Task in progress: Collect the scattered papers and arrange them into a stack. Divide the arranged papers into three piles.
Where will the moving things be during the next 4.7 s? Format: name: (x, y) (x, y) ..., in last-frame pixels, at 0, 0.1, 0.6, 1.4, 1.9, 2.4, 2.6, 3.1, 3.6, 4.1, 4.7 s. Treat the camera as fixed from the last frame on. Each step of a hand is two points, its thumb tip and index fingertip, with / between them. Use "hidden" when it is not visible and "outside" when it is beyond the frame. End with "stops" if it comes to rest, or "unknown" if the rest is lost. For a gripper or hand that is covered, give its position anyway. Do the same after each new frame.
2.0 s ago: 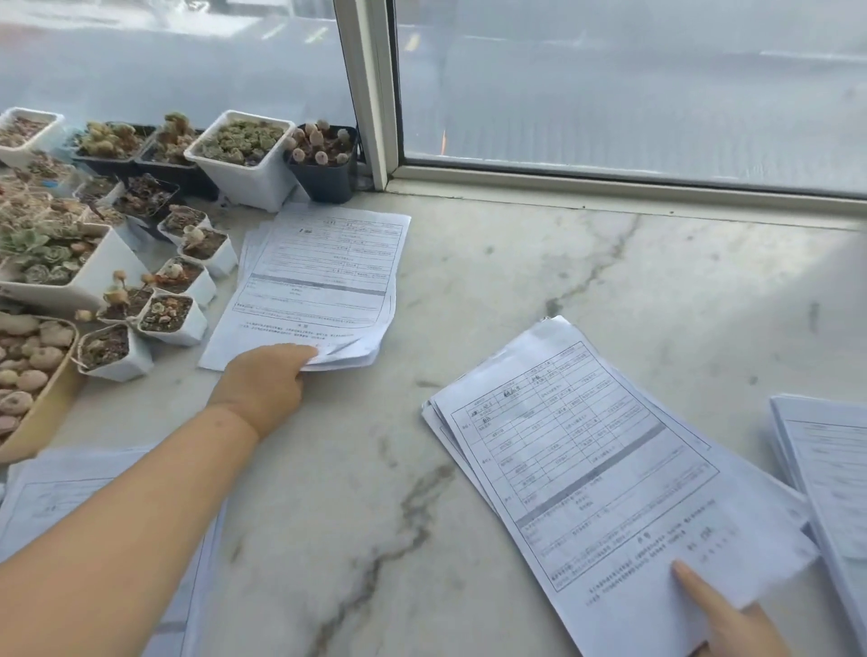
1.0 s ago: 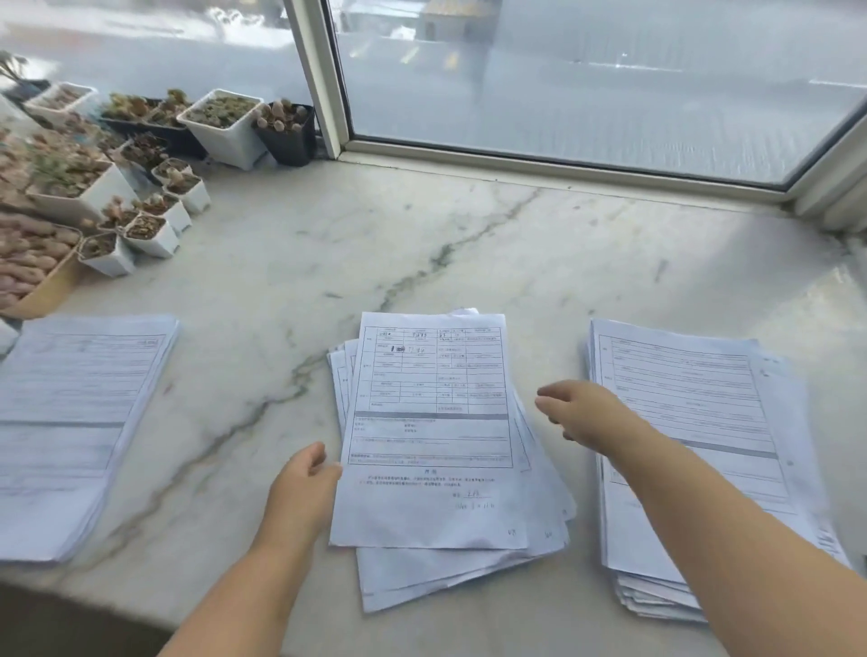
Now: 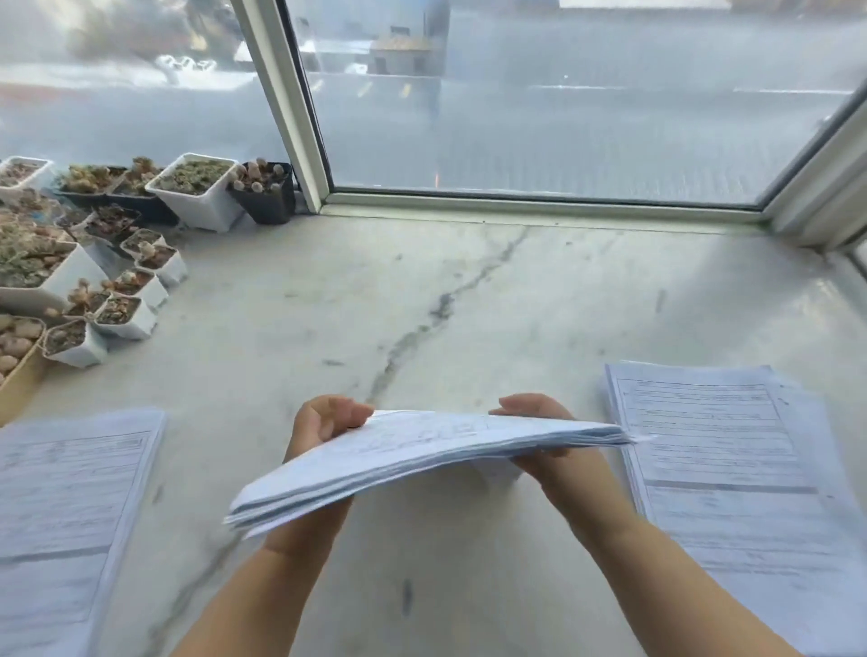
stack of printed forms: (427, 454) (439, 433) (772, 510) (620, 519) (426, 487) (404, 509) (341, 531) outside (221, 629) (282, 606) outside
bundle of printed forms: (65, 535) (65, 535) (65, 535) (65, 535) (65, 535) (65, 535) (65, 535) (65, 535) (65, 535) (97, 514) (95, 499)
left hand: (379, 436)/(367, 412) (389, 422)/(387, 422) (687, 472)/(694, 444) (560, 512)/(534, 479) (359, 476)/(359, 433) (340, 504)/(349, 447) (267, 534)/(255, 487) outside/(126, 576) (93, 598)/(84, 580) outside outside
right hand: (497, 445)/(494, 415) (503, 428)/(503, 426) outside/(861, 480) (677, 535)/(666, 493) (457, 514)/(475, 484) (441, 544)/(448, 501) (380, 583)/(405, 531) outside outside/(291, 632) outside/(320, 634) outside/(222, 645)

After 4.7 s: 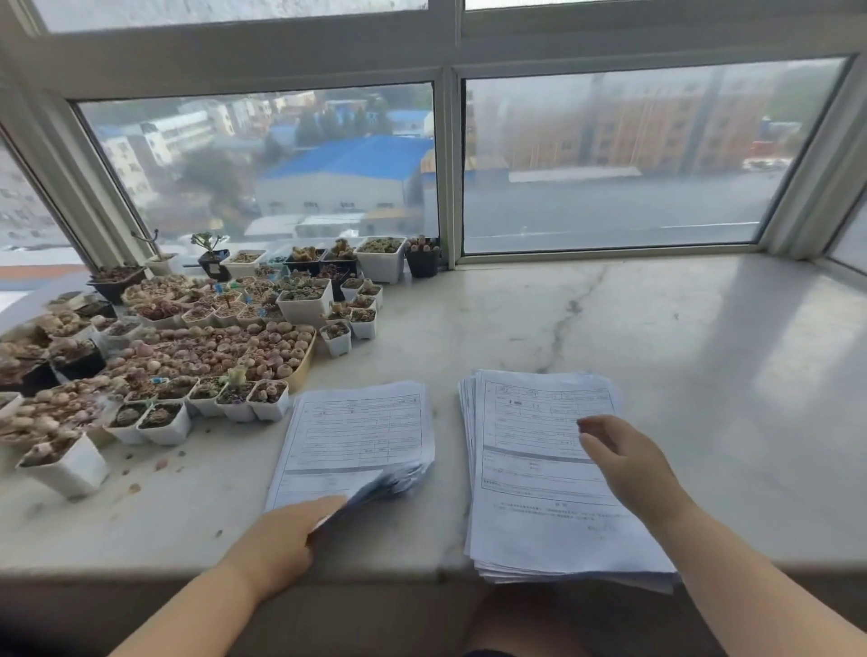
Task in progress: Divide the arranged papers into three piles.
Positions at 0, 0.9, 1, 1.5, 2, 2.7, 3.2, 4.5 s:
bundle of printed forms: (355, 450) (533, 474) hidden hidden hidden hidden hidden hidden
thin batch of printed forms: hidden hidden hidden hidden (588, 459) (581, 462) (580, 465) (559, 317)
left hand: (318, 526)/(354, 484) (533, 647)/(571, 569) (590, 633)/(592, 544) (646, 607)/(632, 536) (597, 532)/(602, 539) (590, 514)/(588, 533) (595, 558)/(621, 524) (586, 368)/(579, 357)
right hand: (582, 437)/(575, 427) (659, 502)/(644, 503) (661, 536)/(643, 527) (654, 561)/(635, 546) (656, 551)/(639, 543) (656, 538)/(647, 553) (649, 540)/(629, 519) (610, 473)/(591, 437)

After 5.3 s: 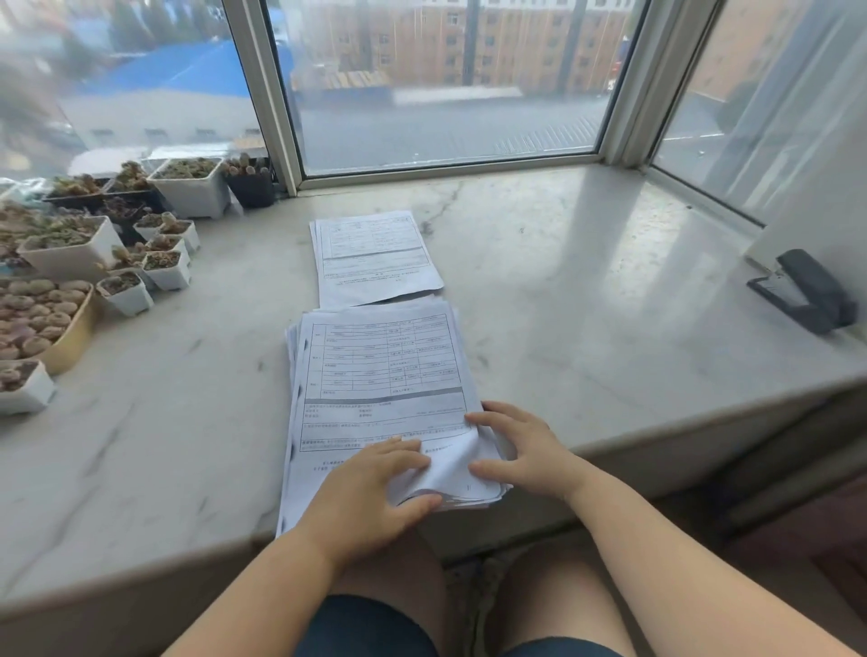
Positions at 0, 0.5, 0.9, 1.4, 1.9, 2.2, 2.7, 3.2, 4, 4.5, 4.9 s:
thin batch of printed forms: (386, 402) (384, 401) (381, 400) (382, 401) (381, 396) (383, 398) (389, 391) (586, 338) (642, 337) stops
left hand: (448, 499)/(438, 453) (430, 484)/(437, 465) (391, 449)/(396, 387) (422, 477)/(421, 446) (417, 479)/(428, 458) (404, 471)/(400, 399) (399, 481)/(428, 443) (445, 477)/(426, 438) (463, 505)/(447, 471) (429, 465)/(431, 464) (419, 438)/(393, 477)
right hand: (471, 467)/(463, 415) (474, 457)/(473, 408) (474, 464)/(459, 423) (461, 455)/(466, 415) (454, 454)/(466, 407) (460, 444)/(465, 415) (455, 426)/(449, 424) (674, 376)/(651, 362) (599, 411)/(595, 403) (495, 473)/(493, 430) (490, 486)/(488, 473)

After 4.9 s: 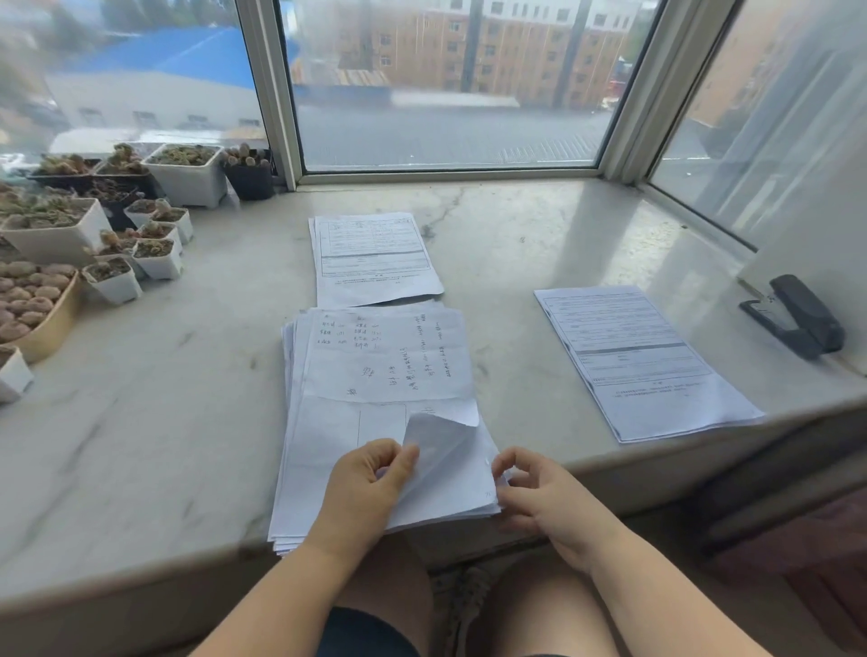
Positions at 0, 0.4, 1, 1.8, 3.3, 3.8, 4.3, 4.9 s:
creased handwritten sheet: (383, 406) (384, 408) (387, 406) (419, 401) (567, 368) stops
blank-backed white sheets: hidden hidden hidden hidden (384, 409) (383, 408) (382, 408) (400, 397)
left hand: (421, 447)/(392, 486) (422, 460)/(416, 416) (443, 488)/(438, 485) (506, 491)/(502, 465) (425, 474)/(434, 477) (444, 502)/(435, 485) (407, 471)/(425, 420) (486, 472)/(486, 450)
right hand: (490, 498)/(489, 486) (477, 490)/(471, 495) (489, 476)/(472, 467) (519, 449)/(505, 433) (485, 491)/(487, 462) (471, 480)/(473, 440) (475, 477)/(475, 426) (465, 443)/(457, 448)

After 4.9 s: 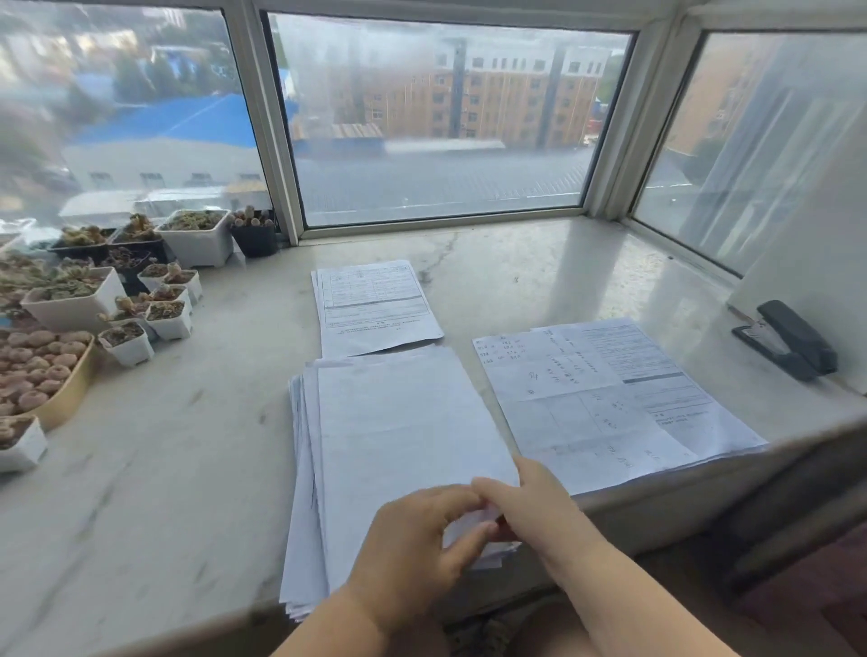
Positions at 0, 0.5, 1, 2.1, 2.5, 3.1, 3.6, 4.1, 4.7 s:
blank-backed white sheets: (406, 447) (544, 286) (500, 290) (442, 299) (450, 296) stops
left hand: (494, 518)/(494, 496) (406, 364)/(399, 334) (414, 329)/(410, 326) (418, 319)/(417, 327) (417, 314)/(414, 331) (475, 557)/(464, 502) (450, 530)/(456, 530) (451, 533)/(441, 488) (426, 487)/(403, 532)
right hand: (473, 489)/(465, 494) (597, 326)/(601, 308) (545, 307)/(545, 297) (478, 314)/(466, 310) (498, 304)/(491, 298) (491, 500)/(477, 444) (507, 530)/(496, 487) (497, 535)/(506, 526) (488, 537)/(490, 536)

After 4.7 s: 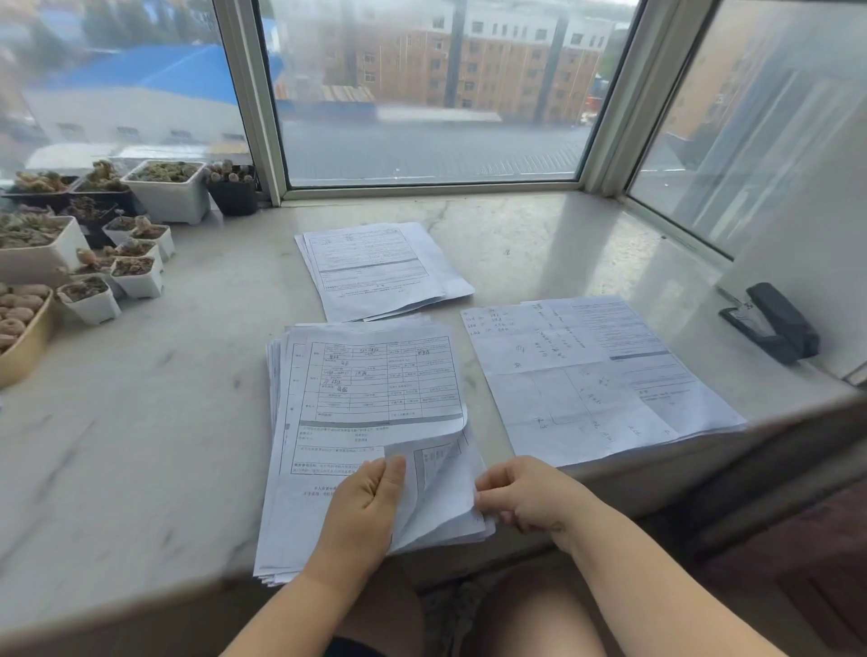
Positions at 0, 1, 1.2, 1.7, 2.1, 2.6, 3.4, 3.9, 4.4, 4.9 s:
thin batch of printed forms: (375, 428) (379, 426) (372, 427) (242, 283) (318, 223) (343, 275) stops
left hand: (406, 456)/(381, 501) (441, 514)/(438, 495) (421, 531)/(438, 482) (238, 256)/(243, 264) (352, 273)/(371, 258) (416, 323)/(413, 306) (445, 527)/(444, 504) (456, 516)/(447, 504) (441, 494)/(446, 498) (445, 515)/(432, 502)
right hand: (468, 507)/(469, 507) (469, 464)/(464, 484) (435, 439)/(436, 474) (419, 407)/(410, 392) (410, 413)/(406, 401) (412, 426)/(404, 389) (493, 518)/(482, 462) (481, 518)/(469, 459) (483, 527)/(477, 493) (478, 512)/(468, 491)

